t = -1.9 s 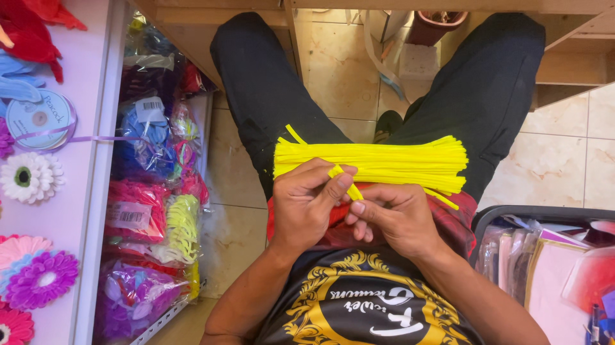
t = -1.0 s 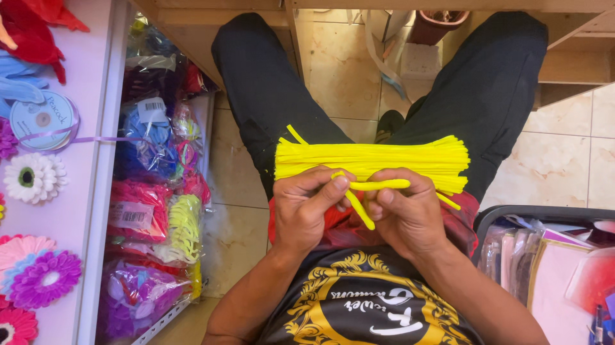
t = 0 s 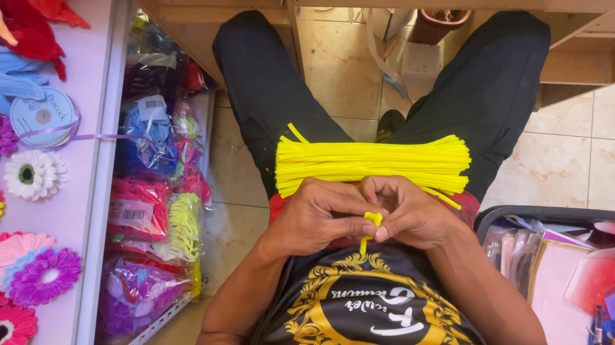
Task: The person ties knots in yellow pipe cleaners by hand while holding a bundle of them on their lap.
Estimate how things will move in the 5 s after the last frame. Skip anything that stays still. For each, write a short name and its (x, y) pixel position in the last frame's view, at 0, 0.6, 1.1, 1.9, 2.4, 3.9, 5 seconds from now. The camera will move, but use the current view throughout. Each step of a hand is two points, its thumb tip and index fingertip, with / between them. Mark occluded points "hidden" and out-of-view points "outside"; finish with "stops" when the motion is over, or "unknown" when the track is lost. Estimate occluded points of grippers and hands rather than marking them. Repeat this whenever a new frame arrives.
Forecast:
yellow pipe cleaner: (371, 222) (357, 176) (358, 190) (358, 201) (366, 184) (369, 191) hidden
left hand: (380, 228)/(386, 210) (369, 180)/(366, 171) (353, 179)/(355, 180) (354, 210)/(353, 222) (361, 195)/(356, 217) (366, 203)/(352, 220) outside
right hand: (372, 239)/(375, 208) (360, 190)/(365, 183) (361, 198)/(361, 188) (367, 201)/(363, 192) (381, 175)/(383, 176) (366, 194)/(365, 172) (399, 164)/(394, 155)

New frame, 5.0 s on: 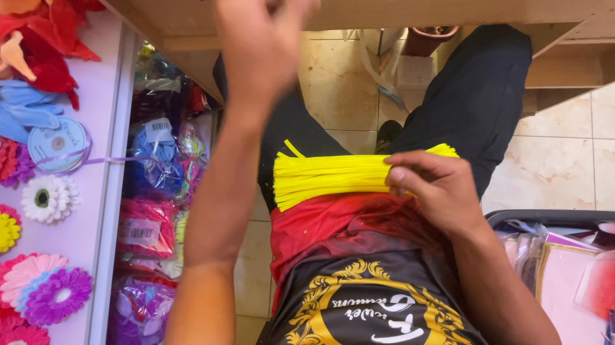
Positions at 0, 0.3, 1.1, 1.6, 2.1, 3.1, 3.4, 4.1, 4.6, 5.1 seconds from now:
yellow pipe cleaner: hidden hidden hidden hidden (345, 206) (361, 222) (359, 207) (336, 199) (336, 212) (351, 208)
left hand: outside/(302, 3) outside/(327, 1) (322, 186)/(332, 182) (324, 189)/(321, 177) (271, 202)/(273, 191) (355, 188)/(357, 178) (344, 184)/(349, 182) (307, 169)/(314, 170) (309, 165)/(316, 164) (341, 181)/(340, 186)
right hand: (392, 172)/(386, 163) (371, 183)/(365, 176) (382, 182)/(383, 185) (421, 169)/(420, 177) (428, 237)/(422, 247) (371, 209)/(362, 198) (372, 206)/(350, 198) (369, 233)/(355, 233) (358, 231)/(344, 211) (357, 228)/(354, 225)

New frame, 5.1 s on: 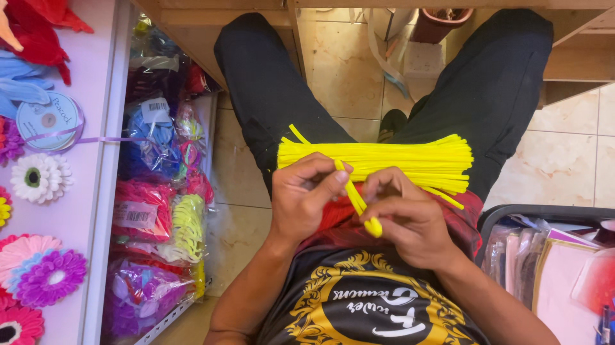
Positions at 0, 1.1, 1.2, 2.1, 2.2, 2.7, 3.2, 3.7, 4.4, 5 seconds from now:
yellow pipe cleaner: (357, 201) (355, 194) (355, 196) (351, 190) (353, 190) (369, 204) (373, 209) (380, 218) (364, 184) (364, 190)
left hand: (348, 173)/(346, 178) (352, 174)/(355, 176) (354, 177)/(356, 177) (343, 167)/(344, 169) (342, 168)/(345, 170) (359, 181)/(365, 179) (365, 189)/(372, 186) (388, 219)/(389, 207) (365, 176)/(364, 171) (359, 177)/(363, 184)
right hand: (363, 222)/(360, 219) (363, 211)/(350, 195) (362, 214)/(350, 198) (359, 205)/(354, 204) (366, 200)/(361, 197) (386, 208)/(383, 191) (392, 224)/(381, 208) (392, 227)/(385, 213) (361, 201)/(370, 177) (366, 197)/(371, 192)

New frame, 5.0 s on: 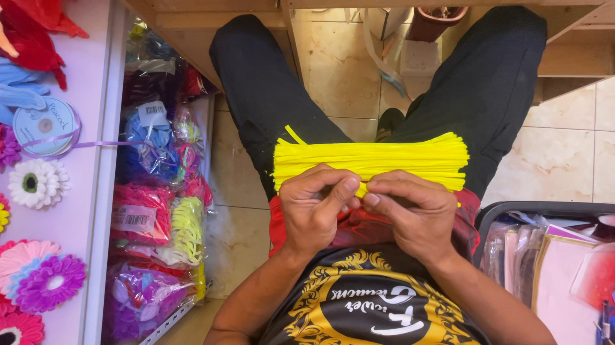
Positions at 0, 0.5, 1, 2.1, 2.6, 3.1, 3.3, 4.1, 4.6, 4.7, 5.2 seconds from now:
yellow pipe cleaner: (361, 190) (367, 204) (368, 185) (365, 179) (371, 191) (373, 200) (373, 187) outside hidden hidden hidden
left hand: (355, 176)/(359, 183) (364, 210)/(366, 220) (364, 195)/(359, 216) (363, 189)/(351, 207) (364, 201)/(353, 213) (368, 201)/(363, 219) (366, 194)/(357, 211) outside/(292, 9) (345, 67)/(338, 62) (347, 94)/(345, 85) (331, 176)/(344, 172)
right hand: (363, 196)/(368, 191) (374, 202)/(368, 201) (385, 180)/(384, 177) (369, 182)/(369, 178) (367, 193)/(355, 183) (375, 188)/(373, 195) (365, 196)/(363, 186) (390, 169)/(394, 194) (381, 186)/(380, 173) (377, 187)/(378, 183) (373, 172)/(376, 178)

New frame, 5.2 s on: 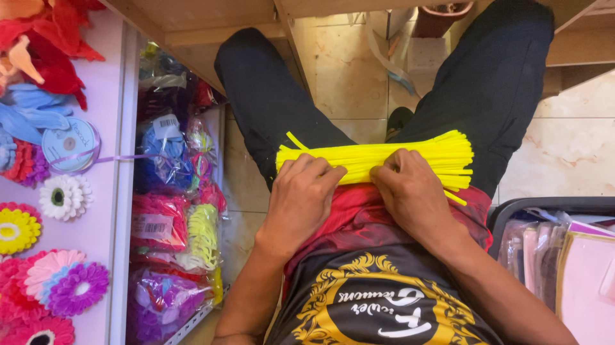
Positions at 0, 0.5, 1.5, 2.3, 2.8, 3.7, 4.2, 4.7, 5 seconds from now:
yellow pipe cleaner: hidden (357, 191) (405, 220) (373, 241) (367, 241) (344, 197) (338, 192) (345, 224) (356, 206)
left hand: (333, 181)/(345, 176) (313, 202)/(324, 199) (278, 165)/(285, 154) (356, 180)/(361, 180) (359, 183)/(357, 196) (311, 164)/(322, 172) (308, 162)/(318, 168) (334, 172)/(335, 178) (351, 185)/(349, 199)
right hand: (376, 175)/(379, 181) (397, 192)/(381, 187) (490, 238)/(464, 247) (379, 202)/(374, 182) (371, 208)/(364, 195) (378, 222)/(355, 230) (372, 223)/(365, 232) (345, 241)/(339, 238) (359, 226)/(358, 221)

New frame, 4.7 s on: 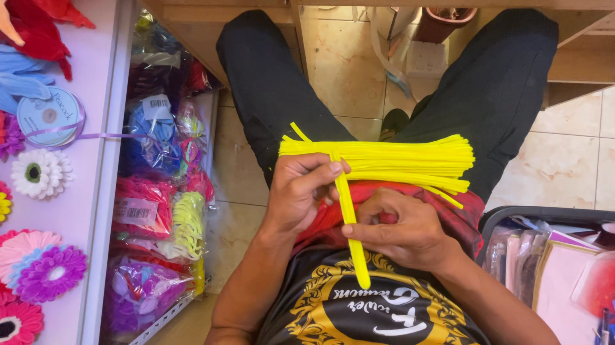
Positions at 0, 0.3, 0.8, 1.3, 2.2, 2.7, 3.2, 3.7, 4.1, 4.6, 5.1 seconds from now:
yellow pipe cleaner: (350, 220) (362, 202) (370, 191) (362, 190) (352, 191) (370, 191) (374, 205) (369, 203) (363, 179) (366, 183) (367, 193)
left hand: (341, 166)/(341, 172) (360, 180)/(356, 195) (375, 195)/(384, 184) (361, 173)/(362, 181) (344, 169)/(347, 174) (362, 181)/(365, 188) (374, 199)/(374, 199) (377, 200)/(373, 191) (366, 178)/(364, 175) (371, 181)/(371, 175) (365, 181)/(369, 182)
right hand: (349, 237)/(344, 233) (363, 223)/(362, 217) (365, 208)/(372, 216) (361, 208)/(353, 196) (367, 201)/(362, 205) (403, 181)/(398, 170) (377, 203)/(380, 210) (373, 196)/(371, 191) (360, 196)/(362, 179) (364, 196)/(366, 189) (366, 199)/(367, 191)

